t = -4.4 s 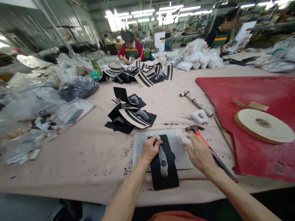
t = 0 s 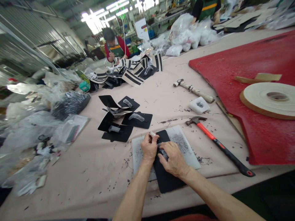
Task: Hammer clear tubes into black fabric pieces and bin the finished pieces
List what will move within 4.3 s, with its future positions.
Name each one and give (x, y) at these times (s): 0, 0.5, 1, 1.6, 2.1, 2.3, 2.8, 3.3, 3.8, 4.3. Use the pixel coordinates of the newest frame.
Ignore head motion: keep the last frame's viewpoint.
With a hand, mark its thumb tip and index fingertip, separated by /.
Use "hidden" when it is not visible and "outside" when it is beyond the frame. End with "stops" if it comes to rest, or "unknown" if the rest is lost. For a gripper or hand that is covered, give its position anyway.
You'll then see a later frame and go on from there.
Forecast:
claw hammer with red and black handle: (215, 141) (215, 140) (191, 135) (192, 138) (212, 141) stops
small tape-wrapped punch tool: (153, 135) (154, 135) (156, 134) (157, 135) (156, 135) (151, 132) (131, 133) (130, 131) (159, 129) (160, 130)
black fabric piece with clear-wrapped handle: (167, 161) (167, 161) (167, 161) (167, 161) (167, 161) (167, 160) (162, 160) (173, 147) (175, 157) (174, 156)
left hand: (156, 135)/(155, 136) (157, 136)/(157, 134) (158, 137)/(159, 136) (159, 138)/(160, 137) (159, 137)/(160, 137) (153, 133)/(153, 134) (136, 133)/(135, 132) (136, 132)/(135, 130) (162, 130)/(161, 128) (163, 131)/(162, 129)
right hand: (160, 155)/(159, 150) (209, 140)/(212, 138) (185, 138)/(190, 143) (185, 141)/(192, 144) (179, 147)/(171, 138) (166, 155)/(159, 155) (181, 146)/(173, 136) (172, 141)/(176, 135) (169, 149)/(170, 145) (169, 150)/(170, 146)

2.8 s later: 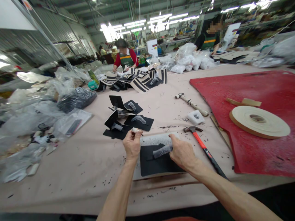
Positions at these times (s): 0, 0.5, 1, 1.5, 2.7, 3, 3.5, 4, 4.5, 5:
claw hammer with red and black handle: (205, 149) (205, 149) (205, 149) (205, 149) (199, 122) (204, 135) (209, 149) stops
small tape-wrapped punch tool: (136, 131) (137, 127) (159, 132) (160, 133) (165, 135) (165, 138) (164, 135) (146, 135) (145, 141) (145, 146)
black fabric piece with clear-wrapped handle: (160, 158) (171, 148) (171, 158) (171, 158) (173, 159) (173, 159) (173, 159) (171, 158) (63, 185) hidden
left hand: (140, 131)/(139, 131) (142, 129)/(141, 128) (162, 133)/(161, 132) (163, 134)/(162, 133) (166, 137)/(167, 138) (166, 138)/(167, 138) (166, 138)/(167, 137) (150, 135)/(149, 137) unknown
right hand: (178, 148)/(171, 139) (171, 143)/(174, 139) (167, 151)/(168, 148) (166, 151)/(167, 150) (198, 127)/(202, 132) unknown

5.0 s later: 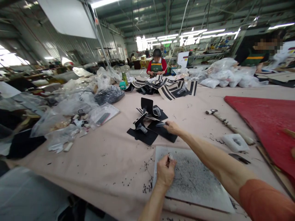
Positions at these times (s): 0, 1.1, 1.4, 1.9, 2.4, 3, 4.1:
claw hammer with red and black handle: (242, 160) (242, 160) (242, 160) (242, 160) (266, 198) outside (264, 194)
small tape-wrapped punch tool: (170, 158) (190, 150) (191, 152) (193, 153) (196, 154) (197, 154) (180, 143)
black fabric piece with clear-wrapped handle: (163, 130) (202, 188) (202, 188) (204, 189) (204, 189) (204, 189) (202, 190)
left hand: (174, 160)/(172, 163) (195, 152)/(192, 150) (194, 153)/(193, 153) (196, 156)/(196, 155) (198, 158)/(200, 158) (198, 158)/(200, 159) (186, 142)/(183, 143)
right hand: (164, 125)/(165, 123) (200, 177)/(196, 172) (200, 178)/(195, 173) (205, 178)/(200, 173) (248, 184)/(247, 191) (293, 166)/(288, 174) (205, 181)/(197, 179)

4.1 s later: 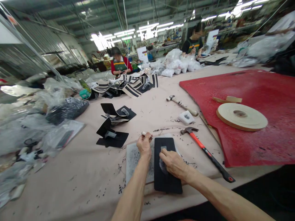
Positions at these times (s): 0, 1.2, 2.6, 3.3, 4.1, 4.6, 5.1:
claw hammer with red and black handle: (203, 149) (203, 149) (188, 136) (196, 140) (200, 145) stops
small tape-wrapped punch tool: (145, 134) (155, 137) (160, 138) (160, 138) (144, 136) (141, 143) (139, 151)
black fabric piece with clear-wrapped handle: (166, 165) (169, 162) (171, 162) (171, 162) (169, 162) (124, 145) hidden
left hand: (149, 132)/(148, 134) (157, 137)/(157, 137) (161, 141)/(162, 141) (162, 141)/(163, 141) (146, 134)/(146, 136) (139, 153)/(141, 152) (141, 152)/(141, 153)
right hand: (168, 157)/(162, 158) (160, 154)/(165, 155) (184, 140)/(188, 143) (190, 141)/(194, 145) (166, 151)/(162, 153) (138, 134)/(138, 134) (114, 140)/(116, 132)

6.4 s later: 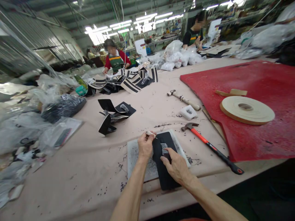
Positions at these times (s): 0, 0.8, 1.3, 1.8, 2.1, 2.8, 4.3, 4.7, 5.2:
claw hammer with red and black handle: (208, 144) (208, 144) (207, 147) (189, 138) (193, 124) (203, 143) stops
small tape-wrapped punch tool: (150, 134) (157, 135) (161, 135) (162, 136) (162, 136) (161, 137) (146, 132) (148, 137) (151, 137)
left hand: (153, 134)/(153, 133) (159, 135)/(160, 135) (162, 137)/(164, 136) (162, 138)/(164, 138) (162, 138)/(164, 138) (163, 139)/(164, 137) (150, 132)/(150, 134) (150, 137)/(151, 136) (153, 138)/(153, 137)
right hand: (163, 156)/(164, 150) (163, 157)/(163, 151) (202, 146)/(206, 147) (184, 137)/(189, 140) (193, 127)/(197, 133) (170, 153)/(163, 151) (159, 156)/(159, 146) (158, 156)/(158, 151) (158, 157)/(158, 151)

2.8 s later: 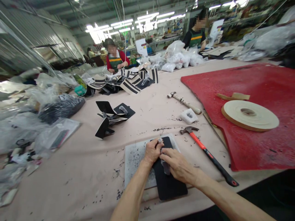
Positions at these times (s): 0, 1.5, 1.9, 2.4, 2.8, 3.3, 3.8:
claw hammer with red and black handle: (205, 150) (205, 150) (205, 150) (205, 150) (203, 149) (189, 137) hidden
small tape-wrapped punch tool: (160, 141) (145, 136) (147, 141) (150, 141) (153, 143) stops
black fabric piece with clear-wrapped handle: (169, 168) (161, 167) (162, 169) stops
left hand: (162, 144)/(164, 142) (149, 136)/(149, 138) (149, 141)/(150, 140) (152, 142)/(152, 141) (154, 144)/(155, 143) stops
right hand: (170, 160)/(162, 157) (157, 162)/(158, 151) (157, 162)/(157, 155) (157, 162)/(157, 156) (191, 146)/(195, 141) (185, 142)/(188, 148) unknown

